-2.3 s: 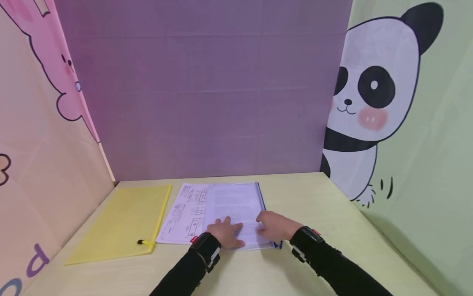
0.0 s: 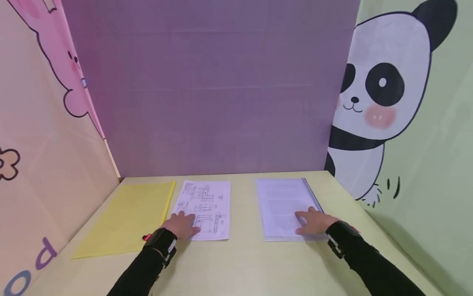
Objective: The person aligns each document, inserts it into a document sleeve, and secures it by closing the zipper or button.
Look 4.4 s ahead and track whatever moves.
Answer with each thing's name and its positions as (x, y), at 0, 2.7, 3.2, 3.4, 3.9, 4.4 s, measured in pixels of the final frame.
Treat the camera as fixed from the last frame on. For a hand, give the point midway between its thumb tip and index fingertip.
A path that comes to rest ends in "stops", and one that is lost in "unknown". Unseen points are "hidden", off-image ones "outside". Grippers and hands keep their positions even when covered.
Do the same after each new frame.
clear document sleeve with blue zipper: (290, 207) (306, 207) stops
yellow zipper document sleeve: (133, 216) (136, 216) (144, 216) (152, 211) (194, 197) (235, 204)
right hand: (297, 223) (162, 235) (162, 232) (173, 226) (223, 212) (271, 220)

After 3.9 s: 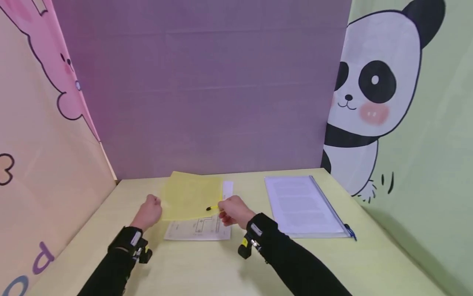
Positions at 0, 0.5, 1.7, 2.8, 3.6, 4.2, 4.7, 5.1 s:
yellow zipper document sleeve: (191, 197) (232, 204) (232, 213) (228, 212) (230, 215) stops
left hand: (159, 201) (206, 207) (233, 233) (241, 238) (243, 235) (243, 236) stops
right hand: (221, 211) (269, 218) (264, 240) (258, 230) (262, 256) (258, 258) stops

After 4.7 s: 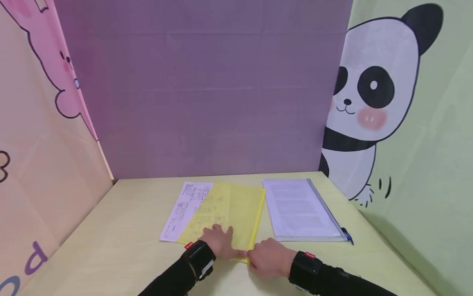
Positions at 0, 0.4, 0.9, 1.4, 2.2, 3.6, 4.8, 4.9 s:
left hand: (240, 240) (239, 242) (238, 243) (238, 243) (236, 243) (232, 245) stops
right hand: (254, 264) (254, 263) (252, 263) (252, 262) (250, 258) (254, 250) (262, 245) (263, 244)

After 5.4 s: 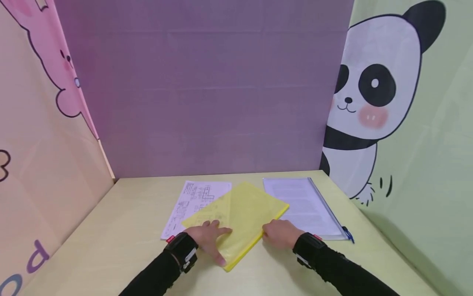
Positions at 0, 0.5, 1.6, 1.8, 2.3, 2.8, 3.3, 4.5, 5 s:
right hand: (268, 237) (267, 242) (269, 245) (272, 244) (274, 242) (277, 239) (285, 235) (297, 228) (301, 227)

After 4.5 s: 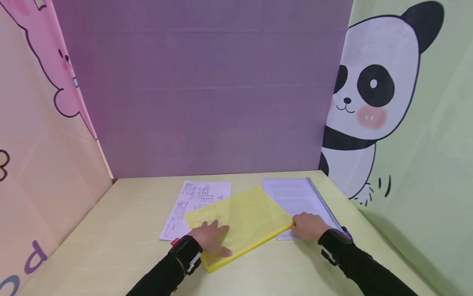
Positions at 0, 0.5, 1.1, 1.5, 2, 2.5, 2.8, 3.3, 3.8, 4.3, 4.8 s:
yellow zipper document sleeve: (240, 224) (240, 225) (239, 225) (239, 223) (238, 224) (237, 224) (237, 224) (235, 218) (229, 213) (227, 211) (223, 213)
white technical drawing document: (196, 206) (196, 206) (196, 206) (196, 206) (196, 206) (196, 206) (196, 206) (196, 206) (196, 206) (196, 206) (185, 209)
right hand: (296, 228) (300, 227) (294, 220) (259, 241) (243, 255) (237, 257) (232, 255) (246, 252) (249, 239) (240, 239) (236, 237)

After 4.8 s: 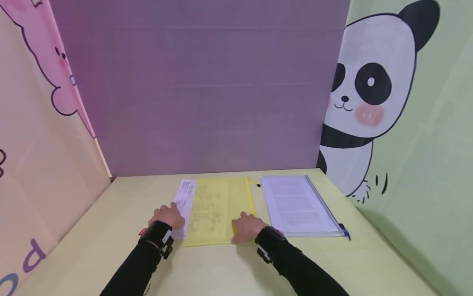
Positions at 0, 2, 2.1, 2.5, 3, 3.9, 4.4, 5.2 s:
white technical drawing document: (183, 206) (170, 192) (173, 184) (183, 153) (225, 161) (257, 172) (287, 172) (294, 176)
left hand: (180, 214) (151, 201) unknown
right hand: (234, 234) (234, 235) (234, 236) (235, 225) (248, 182) (273, 189) (304, 188) (311, 191)

